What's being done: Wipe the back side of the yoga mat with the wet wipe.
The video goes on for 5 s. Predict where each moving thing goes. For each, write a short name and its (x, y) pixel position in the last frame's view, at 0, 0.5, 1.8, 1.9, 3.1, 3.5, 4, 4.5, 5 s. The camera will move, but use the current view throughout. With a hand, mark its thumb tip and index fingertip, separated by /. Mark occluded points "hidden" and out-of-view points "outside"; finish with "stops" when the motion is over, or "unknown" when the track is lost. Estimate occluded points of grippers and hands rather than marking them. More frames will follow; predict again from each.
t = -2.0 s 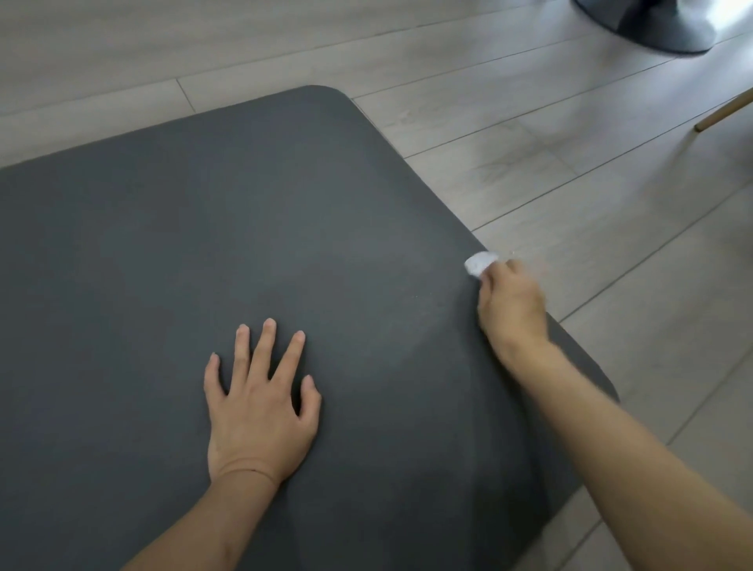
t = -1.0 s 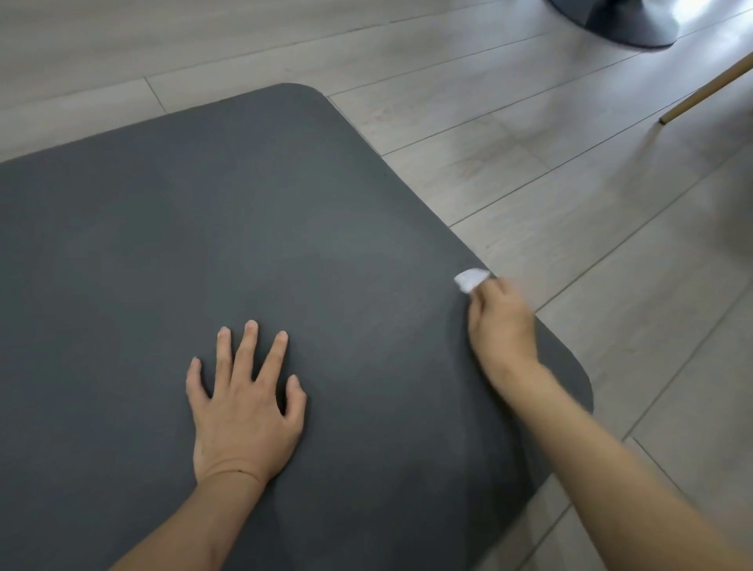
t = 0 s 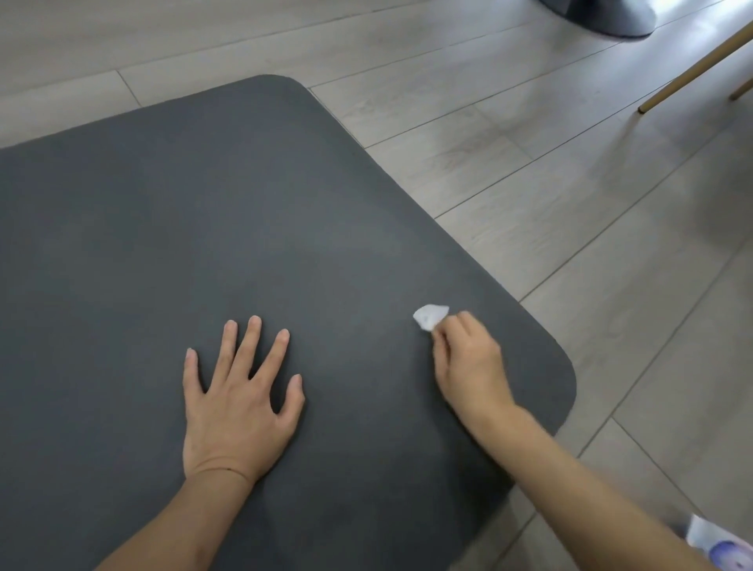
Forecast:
white wet wipe: (431, 317) (417, 331) (449, 323) (450, 322) (406, 352) (500, 304) (500, 326) (480, 346) (507, 363)
left hand: (291, 379)/(275, 334) (293, 380)/(278, 334) (294, 378)/(283, 335) (295, 380)/(286, 339) (310, 421)/(290, 377) stops
right hand: (450, 330)/(450, 336) (436, 344)/(433, 346) (467, 334)/(466, 345) (468, 336)/(466, 346) (424, 366)/(426, 371) (511, 317)/(513, 323) (510, 341)/(505, 335) (496, 358)/(500, 365) (519, 377)/(518, 376)

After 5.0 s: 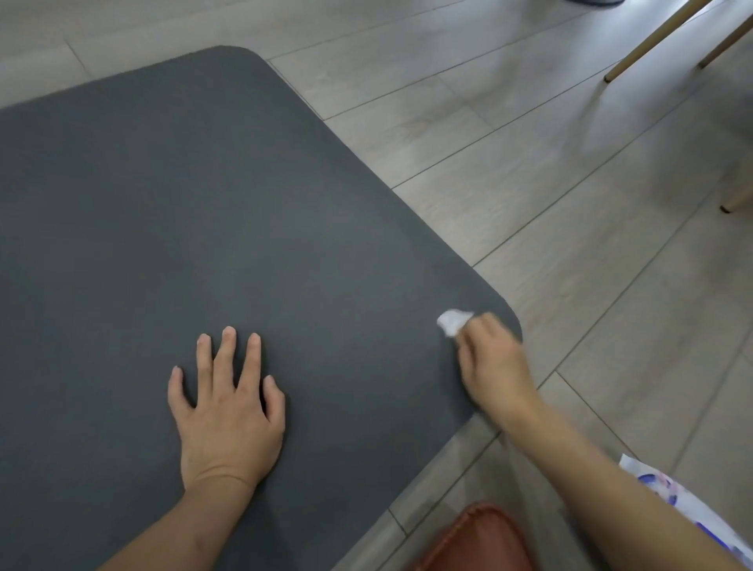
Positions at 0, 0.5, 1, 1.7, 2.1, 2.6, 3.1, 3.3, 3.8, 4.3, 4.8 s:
white wet wipe: (454, 323) (488, 331) (466, 272) (418, 267) (326, 296) (270, 290) (422, 271) (308, 413) (329, 464) (373, 449) (415, 411)
left hand: (262, 380)/(243, 341) (263, 381)/(243, 342) (263, 380)/(245, 342) (262, 379)/(245, 340) (254, 381)/(245, 340) (245, 381)/(234, 337) (249, 380)/(235, 338) (250, 380)/(234, 338) (258, 379)/(243, 338) (297, 387)/(284, 341) (298, 385)/(283, 342)
right hand: (465, 335)/(464, 334) (503, 345)/(508, 355) (481, 284)/(485, 288) (438, 279)/(441, 286) (348, 284)/(357, 293) (299, 285)/(300, 289) (434, 276)/(442, 284) (335, 420)/(340, 426) (357, 464)/(356, 470) (389, 451)/(401, 453) (432, 420)/(444, 426)

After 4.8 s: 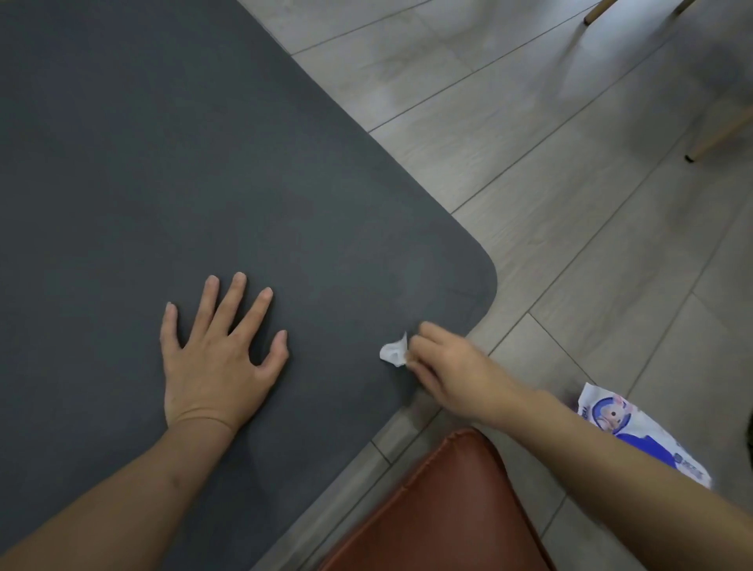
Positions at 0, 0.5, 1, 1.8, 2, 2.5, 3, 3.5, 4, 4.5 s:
white wet wipe: (395, 352) (461, 286) (321, 411) (38, 176) outside outside outside outside outside outside
left hand: (277, 332)/(259, 290) (277, 331)/(261, 290) (257, 376)/(242, 325) outside outside outside outside outside outside outside
right hand: (412, 360)/(424, 364) (471, 297)/(476, 304) (338, 416)/(338, 427) (62, 185)/(73, 201) outside outside outside outside outside outside

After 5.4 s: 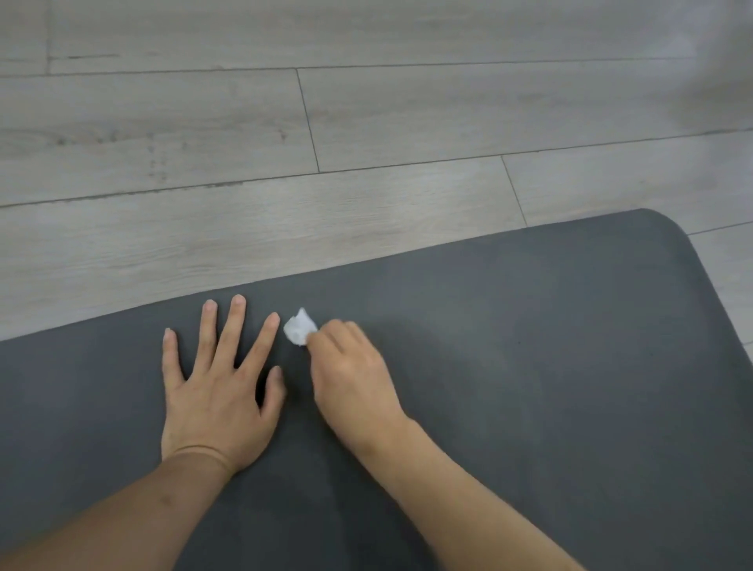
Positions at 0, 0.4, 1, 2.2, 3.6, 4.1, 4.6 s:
white wet wipe: (300, 328) (376, 300) (323, 355) (511, 312) (466, 351) (470, 349) (500, 355)
left hand: (270, 370)/(265, 319) (270, 369)/(264, 318) (271, 369)/(264, 318) (271, 366)/(264, 315) (271, 365)/(273, 321) (299, 472)/(289, 413) (299, 476)/(292, 417)
right hand: (335, 343)/(328, 352) (400, 326)/(389, 331) (359, 371)/(349, 379) (534, 337)/(526, 341) (482, 371)/(478, 364) (485, 372)/(482, 372) (517, 376)/(518, 388)

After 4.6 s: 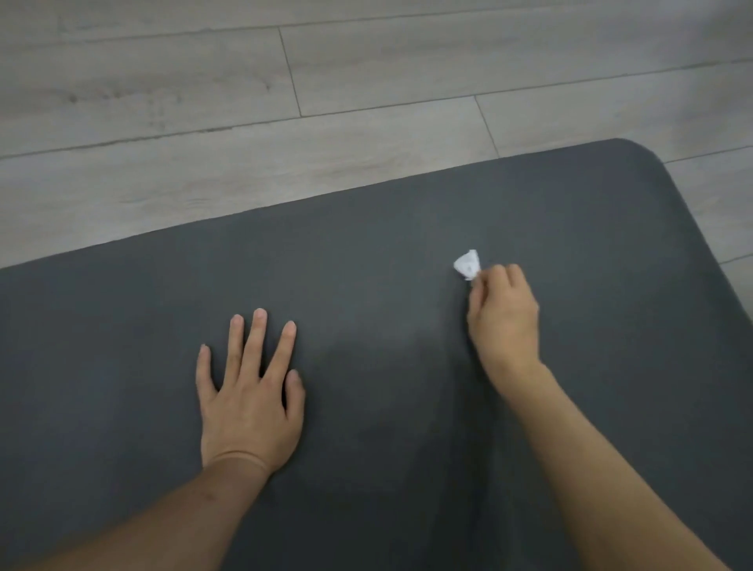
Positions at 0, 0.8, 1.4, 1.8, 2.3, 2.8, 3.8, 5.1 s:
white wet wipe: (468, 266) (339, 344) (496, 294) (427, 321) (466, 319) (514, 325) (518, 353) (345, 439)
left hand: (287, 372)/(280, 326) (285, 373)/(278, 326) (286, 373)/(279, 325) (286, 373)/(280, 325) (285, 373)/(278, 325) (286, 372)/(280, 324) (285, 372)/(279, 324) (312, 477)/(302, 418)
right hand: (484, 284)/(485, 295) (373, 365)/(366, 367) (516, 314)/(513, 323) (457, 341)/(454, 349) (491, 340)/(488, 350) (535, 345)/(533, 355) (536, 375)/(534, 385) (370, 459)/(375, 464)

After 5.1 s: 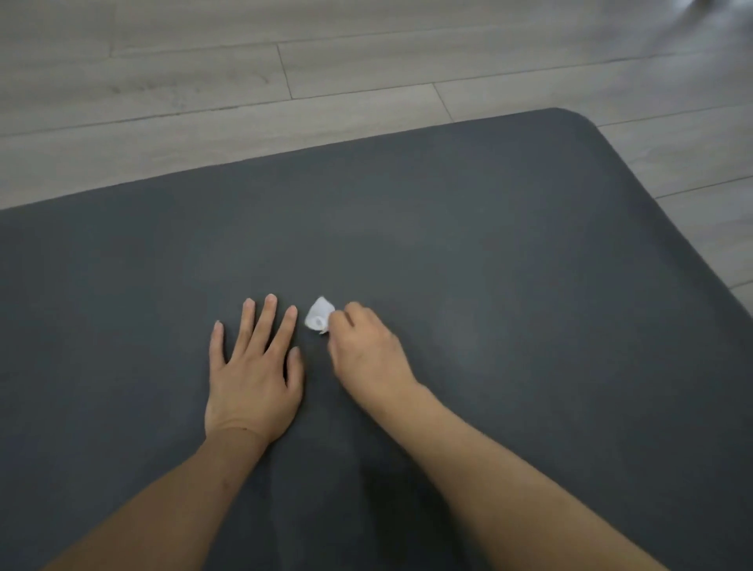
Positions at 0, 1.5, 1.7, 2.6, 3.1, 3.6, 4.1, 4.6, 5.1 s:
white wet wipe: (320, 316) (447, 295) (407, 308) (444, 313) (432, 331) (409, 347) (377, 360) (390, 382) (442, 370)
left hand: (291, 348)/(285, 307) (284, 345)/(283, 307) (284, 346)/(283, 308) (296, 345)/(286, 306) (294, 345)/(285, 305) (293, 344)/(283, 306) (295, 345)/(284, 305) (295, 345)/(286, 309) (295, 362)/(294, 330)
right hand: (342, 338)/(345, 335) (468, 313)/(470, 317) (417, 337)/(417, 331) (452, 337)/(446, 325) (440, 357)/(435, 344) (415, 377)/(411, 361) (390, 392)/(391, 378) (410, 404)/(402, 398) (459, 387)/(457, 392)

